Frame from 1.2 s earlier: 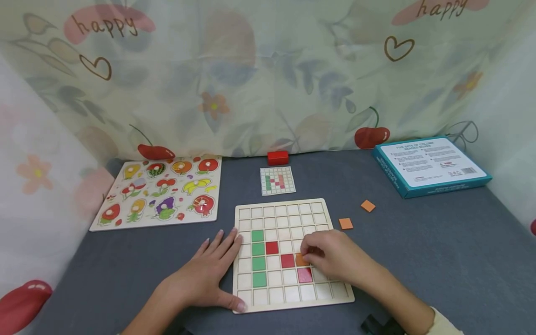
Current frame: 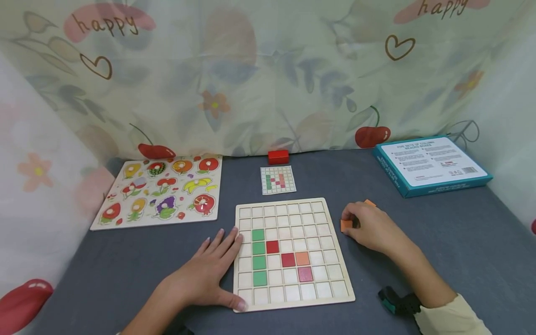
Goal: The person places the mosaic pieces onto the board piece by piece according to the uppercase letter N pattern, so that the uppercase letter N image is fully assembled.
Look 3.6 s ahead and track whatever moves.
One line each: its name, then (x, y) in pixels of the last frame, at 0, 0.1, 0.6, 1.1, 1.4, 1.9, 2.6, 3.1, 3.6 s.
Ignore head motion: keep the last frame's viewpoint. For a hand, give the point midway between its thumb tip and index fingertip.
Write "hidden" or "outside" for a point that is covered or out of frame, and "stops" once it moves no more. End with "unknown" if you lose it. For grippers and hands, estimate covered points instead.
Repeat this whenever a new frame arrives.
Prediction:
orange square mosaic tile: (346, 225) (346, 225) (342, 228) (332, 227) (319, 230) (301, 241) stops
right hand: (341, 224) (341, 224) (339, 223) (328, 222) (317, 226) (300, 235) (298, 238) (325, 216) (359, 201)

